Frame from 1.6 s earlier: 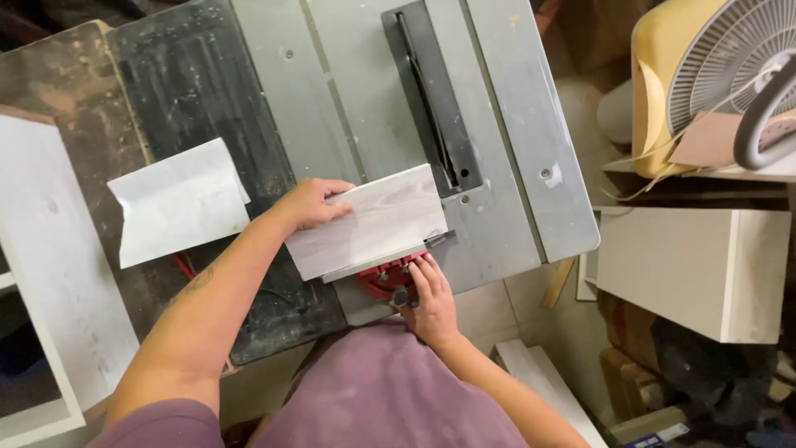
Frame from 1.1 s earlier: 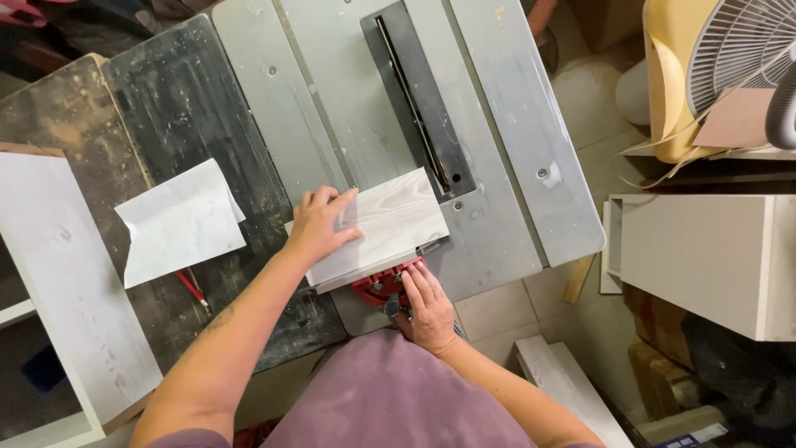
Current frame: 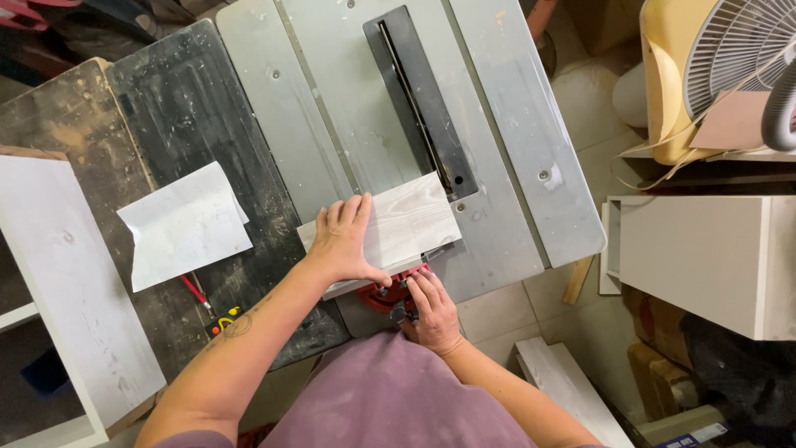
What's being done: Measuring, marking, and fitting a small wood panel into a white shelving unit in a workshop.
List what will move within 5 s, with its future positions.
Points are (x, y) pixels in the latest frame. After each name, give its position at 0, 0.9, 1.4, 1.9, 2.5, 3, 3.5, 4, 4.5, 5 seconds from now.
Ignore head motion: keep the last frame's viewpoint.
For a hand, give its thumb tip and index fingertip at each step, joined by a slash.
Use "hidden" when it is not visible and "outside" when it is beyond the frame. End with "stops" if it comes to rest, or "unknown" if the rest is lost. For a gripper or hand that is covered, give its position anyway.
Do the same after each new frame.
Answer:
small light wood-grain panel: (381, 231) (382, 230) (382, 229) (381, 228) (380, 226) (377, 222) (380, 229) (380, 226) (377, 219) (372, 206)
red miter gauge: (392, 287) (392, 287) (392, 287) (391, 285) (390, 283) (387, 279) (391, 287) (390, 283) (387, 277) (382, 264)
left hand: (394, 287)/(368, 197) (395, 284)/(368, 197) (394, 283)/(368, 196) (394, 281)/(368, 194) (393, 278)/(367, 191) (391, 275)/(364, 187) (391, 282)/(367, 196) (389, 279)/(367, 193) (388, 273)/(366, 187) (383, 258)/(360, 174)
right hand: (397, 310)/(408, 278) (398, 308)/(408, 277) (399, 310)/(408, 276) (398, 306)/(408, 275) (396, 306)/(406, 272) (397, 304)/(406, 270) (401, 308)/(408, 276) (400, 307)/(408, 273) (396, 302)/(405, 266) (392, 292)/(399, 254)

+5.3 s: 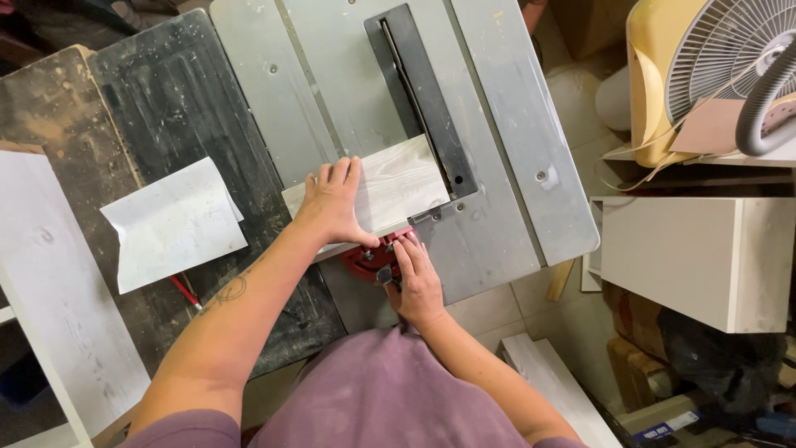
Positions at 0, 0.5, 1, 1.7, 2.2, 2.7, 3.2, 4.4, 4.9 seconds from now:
small light wood-grain panel: (367, 194) (362, 182) (357, 172) (352, 160) (345, 171) (356, 243) (344, 259) (265, 243) (273, 254)
red miter gauge: (377, 253) (373, 242) (369, 233) (365, 221) (369, 229) (394, 291) (390, 291) (385, 296) (385, 296)
left hand: (379, 246)/(355, 162) (375, 234)/(351, 151) (370, 223)/(347, 140) (369, 211)/(344, 127) (360, 212)/(335, 133) (358, 249)/(342, 215) (345, 273)/(337, 254) (194, 309)/(187, 316) (195, 301)/(199, 301)
right hand: (384, 281)/(395, 242) (381, 273)/(391, 230) (374, 263)/(388, 221) (365, 251)/(382, 208) (366, 258)/(385, 215) (392, 315)/(414, 281) (392, 316)/(411, 280) (224, 231)/(257, 212) (236, 248)/(253, 219)

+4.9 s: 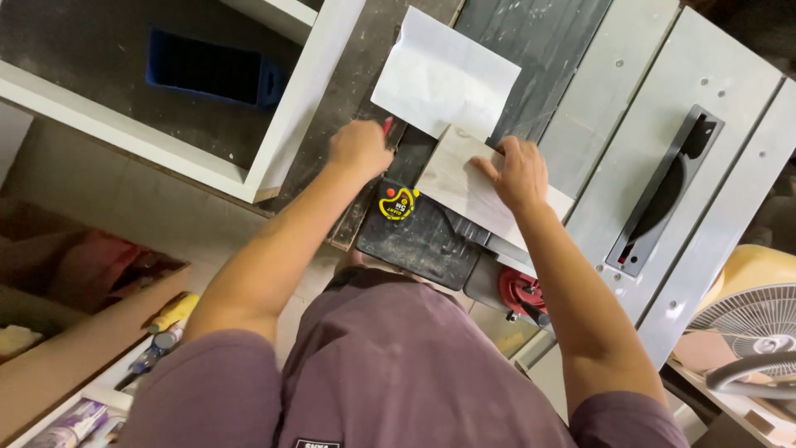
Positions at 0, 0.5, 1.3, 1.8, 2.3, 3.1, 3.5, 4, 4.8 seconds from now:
red pencil: (386, 127) (394, 143) (410, 176) (421, 114) (428, 108) (427, 110) (412, 112) (414, 106) (427, 112)
yellow and black tape measure: (396, 203) (397, 199) (518, 251) (549, 231) (560, 215) (559, 209) stops
left hand: (382, 156)/(377, 157) (365, 172)/(358, 181) (433, 206)/(418, 200) (433, 139)/(423, 133) (440, 134)/(431, 128) (443, 132)/(436, 124) (430, 129)/(425, 124) (428, 111)/(419, 119) (437, 121)/(443, 109)
right hand: (474, 157)/(502, 149) (380, 217)/(399, 177) (508, 253)/(511, 238) (550, 223)/(556, 218) (561, 212)/(551, 207) (563, 207)/(549, 205) (564, 208)/(552, 205) (567, 204)/(552, 201) (561, 205)/(552, 208)

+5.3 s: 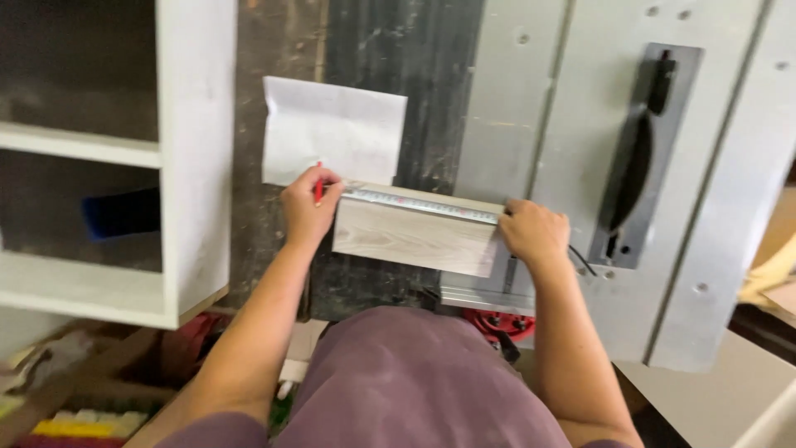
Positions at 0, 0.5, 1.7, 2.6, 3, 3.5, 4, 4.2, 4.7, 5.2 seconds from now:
red pencil: (318, 185) (399, 202) (444, 225) (456, 227) (457, 227) (455, 226) (456, 225) (426, 215) (300, 247) (260, 228)
yellow and black tape measure: (511, 219) (511, 217) (510, 218) (511, 218) (510, 217) (509, 217) (510, 216) (501, 229) (402, 265) (278, 226)
left hand: (338, 186)/(336, 179) (428, 200)/(436, 203) (478, 216)/(487, 216) (478, 224)/(478, 224) (477, 223)/(477, 224) (477, 222)/(479, 225) (478, 223)/(477, 225) (449, 222)/(456, 220) (324, 248)/(321, 241) (256, 241)/(256, 211)
right hand: (503, 216)/(507, 217) (505, 217)/(504, 220) (508, 218)/(505, 222) (505, 219)/(507, 226) (503, 219)/(507, 227) (503, 218)/(506, 227) (503, 217)/(508, 224) (493, 233)/(500, 234) (407, 269)/(404, 270) (298, 216)/(312, 200)

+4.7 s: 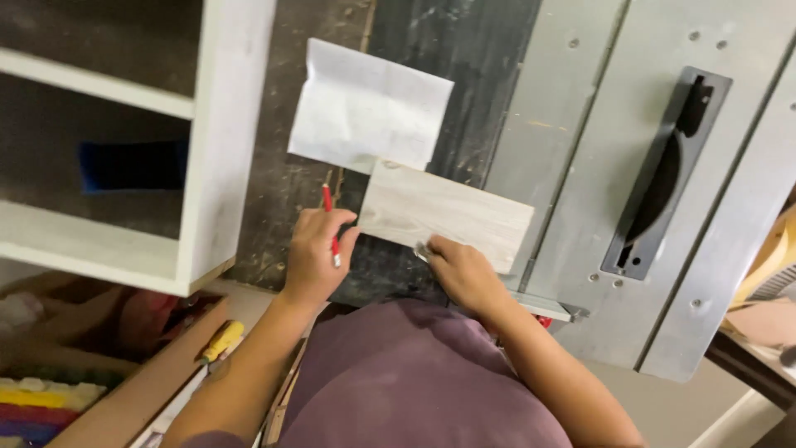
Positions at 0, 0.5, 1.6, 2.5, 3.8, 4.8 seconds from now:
small light wood-grain panel: (445, 217) (445, 217) (521, 259) (568, 288) (577, 283) (568, 272)
red miter gauge: (535, 312) (535, 312) (514, 320) (509, 322) (515, 319) (511, 305)
red pencil: (331, 224) (285, 199) (295, 224) stops
yellow and black tape measure: (430, 254) (304, 199) (310, 202) stops
left hand: (355, 227)/(354, 220) (274, 214)/(281, 181) (470, 286)/(529, 244) (519, 333)/(574, 271) (522, 323)/(581, 266) (536, 318)/(577, 258)
right hand: (434, 258)/(428, 259) (324, 192)/(337, 177) (496, 350)/(518, 333) (493, 352)/(510, 335) (501, 353)/(511, 328) (501, 343)/(524, 317)

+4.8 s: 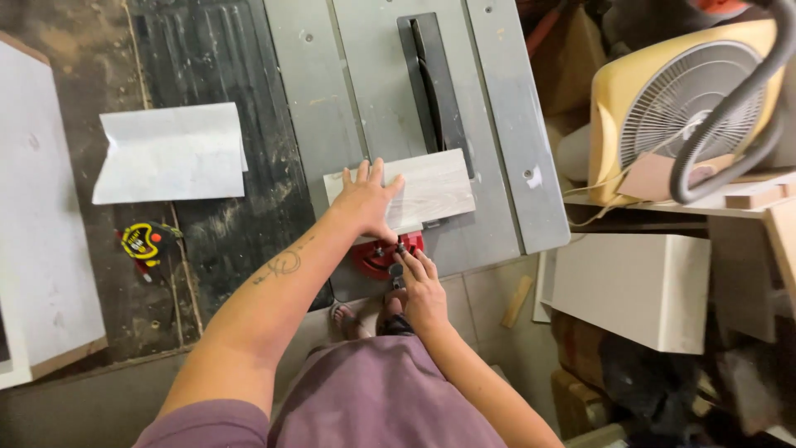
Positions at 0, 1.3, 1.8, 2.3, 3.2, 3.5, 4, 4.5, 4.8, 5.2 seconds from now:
small light wood-grain panel: (399, 194) (396, 183) (395, 174) (392, 166) (387, 148) (385, 143) (383, 135) (380, 124) (374, 119) (377, 153)
red miter gauge: (388, 253) (385, 241) (384, 233) (382, 226) (378, 210) (377, 204) (373, 198) (372, 189) (370, 182) (376, 209)
left hand: (394, 243)/(402, 180) (393, 230)/(399, 168) (391, 221)/(397, 161) (388, 212)/(395, 153) (384, 194)/(392, 136) (383, 190)/(390, 130) (381, 181)/(389, 122) (378, 168)/(387, 111) (376, 162)/(384, 103) (383, 202)/(387, 140)
right hand: (400, 292)/(397, 253) (391, 283)/(393, 243) (390, 276)/(392, 238) (387, 267)/(389, 230) (385, 253)/(386, 214) (383, 249)/(385, 209) (381, 242)/(382, 202) (378, 232)/(380, 192) (377, 225)/(381, 184) (389, 278)/(393, 235)

